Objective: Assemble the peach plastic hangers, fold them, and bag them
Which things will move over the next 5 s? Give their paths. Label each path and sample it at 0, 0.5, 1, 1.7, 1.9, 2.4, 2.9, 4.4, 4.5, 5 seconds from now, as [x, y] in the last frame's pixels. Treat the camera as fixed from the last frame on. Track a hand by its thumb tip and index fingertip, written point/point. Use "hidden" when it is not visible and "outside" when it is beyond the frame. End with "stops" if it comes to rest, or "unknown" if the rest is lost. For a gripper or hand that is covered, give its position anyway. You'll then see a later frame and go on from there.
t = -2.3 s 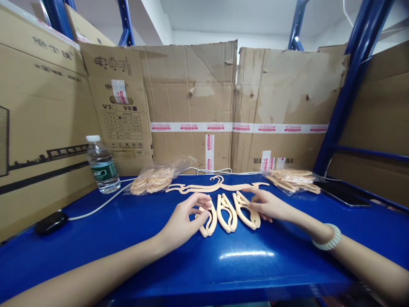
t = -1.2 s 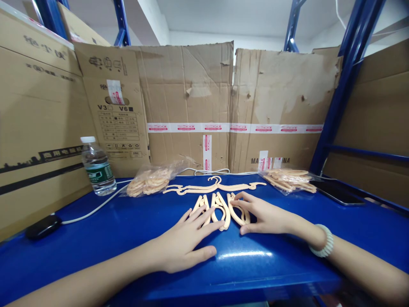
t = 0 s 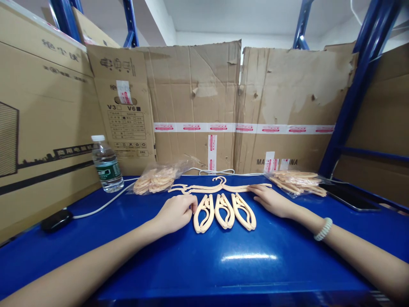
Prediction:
peach folding plastic hanger: [222, 188] [222, 188] [225, 187] [235, 168] [235, 167] [231, 171] [221, 183] [224, 220] [222, 216] [225, 210]
left hand: [185, 210]/[194, 213] [183, 208]/[196, 209] [182, 211]/[197, 210] [180, 210]/[195, 204] [180, 210]/[196, 206] [192, 199]/[190, 184] [200, 198]/[205, 192] [211, 203]/[206, 196] [212, 204]/[207, 199] [217, 216]/[217, 203]
right hand: [255, 196]/[246, 189] [254, 194]/[247, 189] [254, 195]/[255, 198] [263, 182]/[262, 181] [262, 183]/[261, 181] [260, 186]/[259, 186] [255, 196]/[248, 195] [246, 205]/[246, 196] [244, 212]/[242, 205] [244, 226]/[227, 212]

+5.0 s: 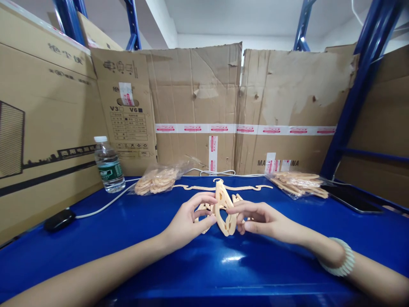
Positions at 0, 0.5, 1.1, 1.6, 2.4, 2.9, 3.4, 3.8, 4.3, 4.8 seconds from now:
peach folding plastic hanger: [226, 211] [224, 206] [229, 213] [264, 209] [265, 216] [264, 215] [261, 212] stops
left hand: [218, 217]/[218, 204] [222, 222]/[221, 198] [217, 240]/[227, 211] [212, 236]/[221, 223] [221, 261]/[232, 230] unknown
right hand: [245, 227]/[227, 213] [246, 227]/[228, 207] [247, 222]/[231, 213] [259, 204]/[263, 207] [268, 228]/[261, 211] [269, 239]/[246, 209] [259, 230]/[243, 210] [258, 229]/[242, 210] [259, 231]/[243, 211] [257, 229]/[242, 210]

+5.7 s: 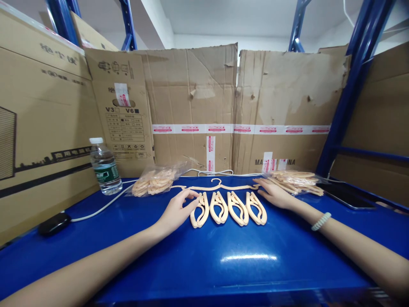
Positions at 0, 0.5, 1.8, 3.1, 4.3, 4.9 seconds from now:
peach folding plastic hanger: [220, 186] [223, 183] [227, 164] [215, 180] [213, 177] [221, 183]
left hand: [200, 199]/[200, 198] [199, 200]/[200, 198] [190, 191]/[184, 182] [205, 201]/[205, 197] stops
right hand: [258, 190]/[251, 181] [259, 191]/[257, 191] [269, 179]/[272, 181] [263, 186]/[256, 187] [261, 184]/[258, 172] [255, 190]/[249, 182]

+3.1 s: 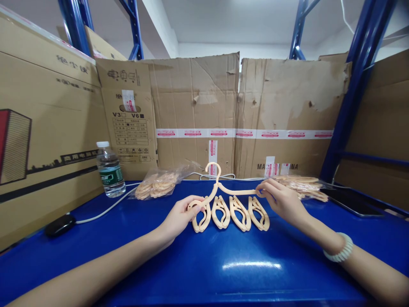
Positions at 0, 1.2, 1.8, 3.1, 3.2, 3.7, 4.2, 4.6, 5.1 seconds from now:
peach folding plastic hanger: [217, 184] [215, 181] [223, 187] [222, 223] [222, 221] [225, 229] [226, 227] [227, 229] [224, 233]
left hand: [207, 205]/[207, 201] [206, 202]/[206, 200] [206, 205]/[208, 201] [212, 212]/[207, 200] [214, 216]/[211, 209] [220, 225]/[219, 219] [216, 220]/[215, 216] [218, 218]/[213, 212] [221, 217]/[220, 210]
right hand: [265, 191]/[258, 192] [264, 189]/[261, 176] [257, 195]/[251, 187] [241, 232]/[223, 214] [241, 234]/[223, 214] [242, 237]/[224, 215] [243, 239]/[224, 218] [243, 243]/[223, 217] [241, 249]/[222, 226]

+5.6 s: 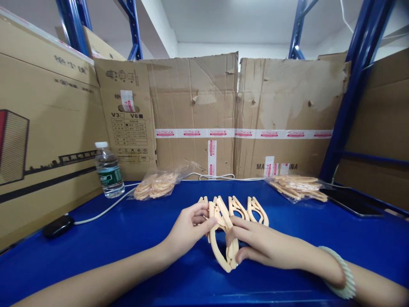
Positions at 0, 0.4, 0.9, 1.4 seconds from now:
peach folding plastic hanger: [223, 235] [223, 235] [240, 213] [280, 216]
left hand: [220, 219]/[219, 212] [219, 220]/[218, 210] [210, 214]/[210, 199] [207, 219]/[213, 204]
right hand: [236, 259]/[232, 255] [234, 263]/[221, 246] [248, 237]/[242, 227] [287, 227]/[281, 224]

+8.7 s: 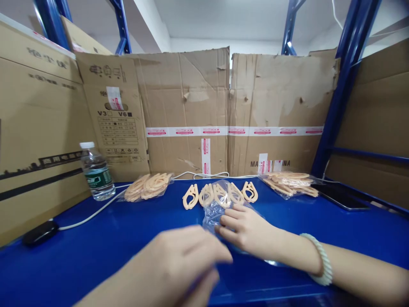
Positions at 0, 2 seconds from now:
peach folding plastic hanger: [250, 192] [233, 252]
clear plastic bag: [229, 215] [223, 225]
left hand: [214, 275]/[237, 272] [209, 263]/[229, 253]
right hand: [220, 236]/[221, 235] [269, 285]/[249, 273]

